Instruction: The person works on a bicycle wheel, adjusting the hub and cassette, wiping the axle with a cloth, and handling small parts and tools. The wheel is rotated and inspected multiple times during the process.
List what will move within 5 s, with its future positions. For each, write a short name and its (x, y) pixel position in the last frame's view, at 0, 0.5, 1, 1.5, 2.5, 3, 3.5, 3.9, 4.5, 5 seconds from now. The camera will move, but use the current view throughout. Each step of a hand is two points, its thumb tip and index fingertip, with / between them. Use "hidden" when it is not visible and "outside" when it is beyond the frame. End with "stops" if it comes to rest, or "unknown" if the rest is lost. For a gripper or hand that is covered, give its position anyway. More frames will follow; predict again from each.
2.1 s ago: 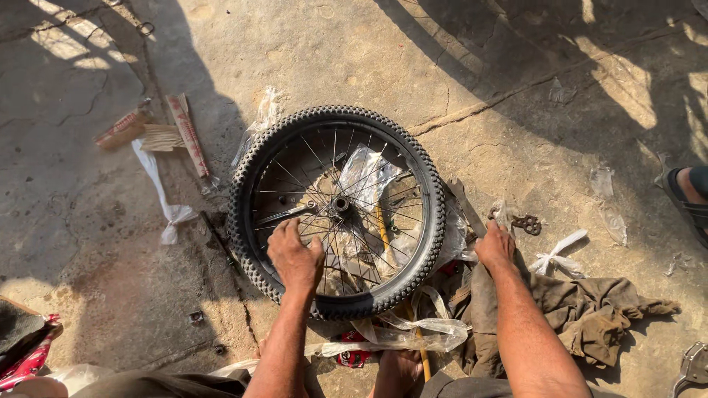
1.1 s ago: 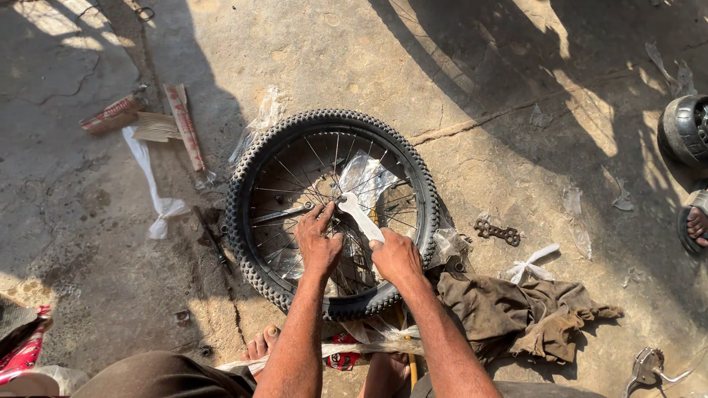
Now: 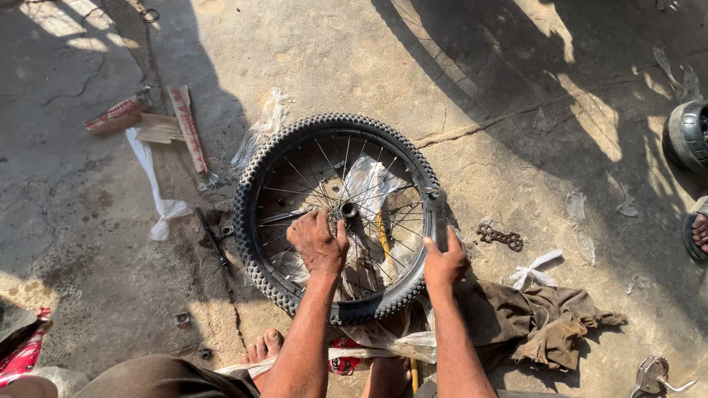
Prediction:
bicycle wheel with knobby tire: (340, 218) (341, 217) (399, 230) (455, 248) (387, 243) (353, 274) (304, 278) (281, 263) (282, 266) (300, 259)
dirty brown cloth: (531, 321) (531, 321) (531, 321) (531, 321) (512, 322) (496, 317) (412, 300) (400, 294) (365, 295) (368, 277)
left hand: (343, 223)/(331, 208) (277, 221)/(251, 213) (294, 251)/(283, 264) (360, 290)/(337, 295) (502, 216)/(438, 159) (437, 218)/(374, 180) (324, 195)/(252, 168) (267, 172)/(196, 158) (266, 184)/(198, 157) (309, 191)/(248, 144)
right hand: (427, 239)/(448, 226) (440, 250)/(446, 251) (502, 240)/(519, 242) (567, 284)/(598, 248) (478, 318)/(494, 327) (552, 282)/(533, 276) (332, 264)/(334, 252) (325, 266)/(334, 236) (347, 262)/(339, 249) (337, 273)/(327, 256)

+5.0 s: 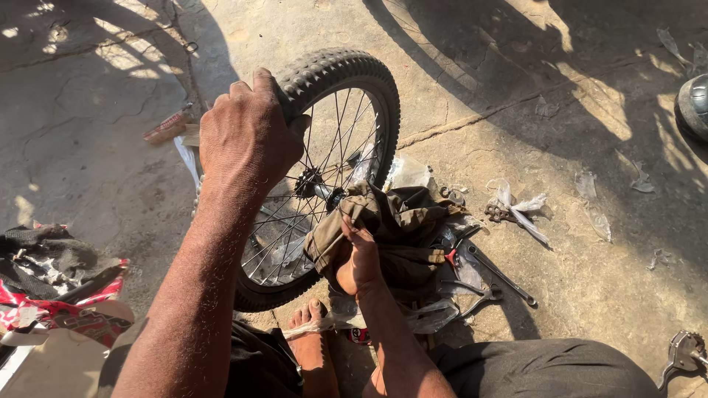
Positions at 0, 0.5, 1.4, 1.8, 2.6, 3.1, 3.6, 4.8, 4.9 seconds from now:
bicycle wheel with knobby tire: (306, 182) (308, 187) (305, 188) (301, 188) (313, 183) (314, 191) (308, 186) (352, 207) (373, 184)
dirty brown cloth: (378, 232) (371, 245) (384, 234) (371, 243) (383, 242) (389, 245) (375, 247) (456, 278) (456, 278)
left hand: (308, 123)/(262, 88) (305, 128)/(260, 99) (303, 118)/(255, 91) (301, 122)/(253, 92) (322, 119)/(277, 85) (320, 122)/(274, 89) (300, 127)/(258, 100) (360, 180)/(340, 94) (355, 176)/(323, 79)
right hand: (352, 232)/(342, 218) (355, 235)/(358, 226) (347, 247)/(349, 226) (367, 209)/(360, 202) (347, 227)/(351, 205) (344, 243)/(351, 206) (381, 238)/(374, 235) (518, 230)/(528, 215) (513, 221)/(533, 207)

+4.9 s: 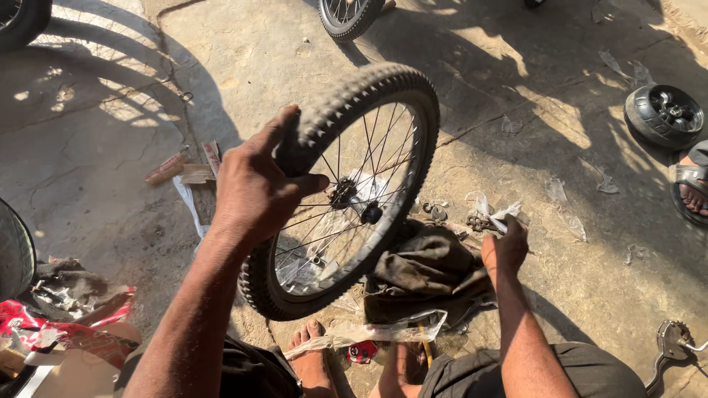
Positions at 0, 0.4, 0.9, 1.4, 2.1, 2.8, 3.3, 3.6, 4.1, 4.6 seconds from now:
bicycle wheel with knobby tire: (341, 192) (406, 225) (442, 208) (377, 197) (377, 225) (358, 213) (318, 224) (262, 171) (288, 175) (268, 191)
dirty brown cloth: (426, 273) (426, 273) (426, 273) (426, 273) (426, 273) (426, 273) (426, 273) (426, 273) (426, 273) (402, 245)
left hand: (325, 187)/(294, 111) (263, 175)/(253, 156) (330, 217)/(322, 227) (354, 221)/(349, 225) (345, 236)/(348, 210) (339, 221)/(347, 222) (301, 271)/(291, 270) (261, 272)/(253, 276) (258, 268)/(251, 273) (215, 274)/(221, 281)
right hand: (489, 231)/(505, 217) (604, 221)/(543, 194) (631, 216)/(567, 176) (415, 195)/(430, 148) (424, 192)/(437, 141) (420, 193)/(426, 135) (374, 187)/(376, 172) (378, 185)/(373, 157) (362, 227)/(366, 238) (394, 252)/(417, 235)

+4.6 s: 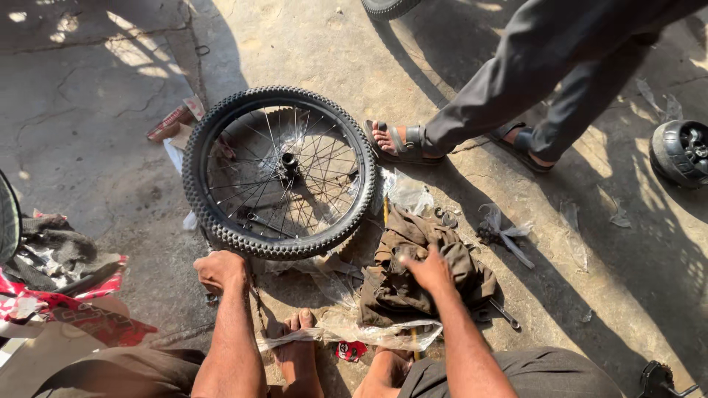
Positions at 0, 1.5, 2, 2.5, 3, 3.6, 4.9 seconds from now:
dirty brown cloth: (426, 269) (527, 270) (593, 221) (527, 267) (496, 258) (490, 261) (461, 277)
dark metal axle rod: hidden hidden (505, 266) (562, 290) (556, 292) (551, 295) hidden
left hand: (213, 258)/(218, 266) (403, 276)/(392, 285) (388, 260)/(393, 280) (412, 270)/(417, 297) (418, 282)/(422, 297) (422, 286)/(430, 293) (409, 292)/(402, 290)
right hand: (402, 258)/(427, 243) (407, 255)/(407, 245) (686, 224)/(665, 225) (542, 251)/(492, 243) (555, 256)/(502, 242) (562, 253)/(508, 243) (399, 258)/(408, 267)

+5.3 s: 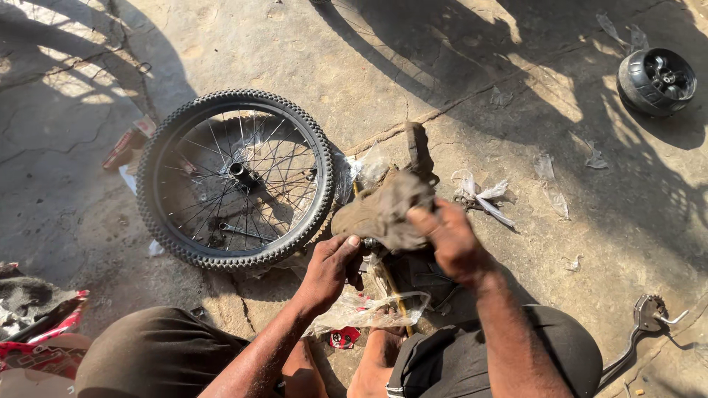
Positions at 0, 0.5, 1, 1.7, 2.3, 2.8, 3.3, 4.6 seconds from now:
dirty brown cloth: (389, 208) (391, 206) (390, 198) (391, 212) (386, 209) (398, 210) (395, 210) (373, 232)
dark metal axle rod: (368, 243) (364, 243) (360, 242) hidden hidden hidden (350, 247) (379, 234)
left hand: (356, 236)/(360, 259) (344, 238)/(349, 255) (345, 239)/(353, 255) (348, 251)/(348, 250) (335, 228)/(341, 252) (330, 232)/(338, 250) (361, 276)/(363, 264) (355, 245)/(344, 230)
right hand: (412, 219)/(394, 226) (349, 229)/(357, 232) (386, 210)/(382, 224) (348, 234)/(354, 234) (357, 250)/(362, 245) (350, 235)/(347, 223) (356, 256)/(353, 259) (427, 219)/(427, 208)

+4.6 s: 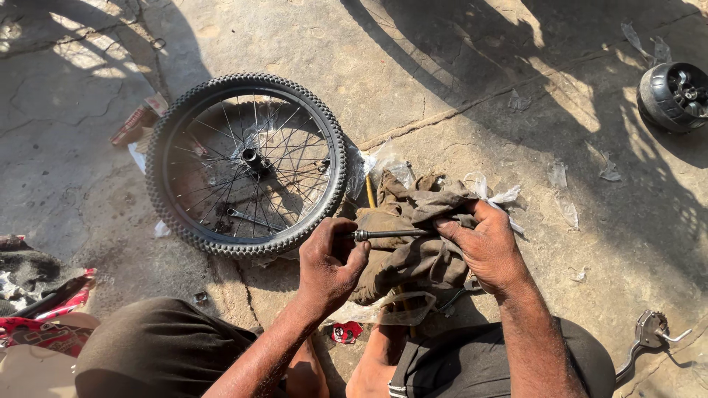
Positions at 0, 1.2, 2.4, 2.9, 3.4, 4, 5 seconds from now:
bicycle wheel with knobby tire: (246, 165) (246, 165) (246, 165) (246, 165) (246, 165) (201, 114) (195, 122)
dirty brown cloth: (412, 238) (410, 244) (427, 234) (455, 232) (479, 230) stops
dark metal axle rod: (389, 233) (384, 232) (390, 208) (313, 152) (252, 141) (232, 107) (278, 164)
long clear plastic wrapping strip: (376, 311) (376, 311) (376, 311) (376, 311) (376, 311) (376, 311) (404, 191)
left hand: (365, 243)/(354, 227) (356, 239)/(346, 227) (352, 224)/(343, 223) (274, 177)/(280, 192) (241, 142)/(216, 156) (214, 111)/(207, 126) (271, 132)/(276, 134)
right hand: (439, 222)/(439, 211) (431, 224)/(432, 216) (483, 205)/(487, 194) unknown

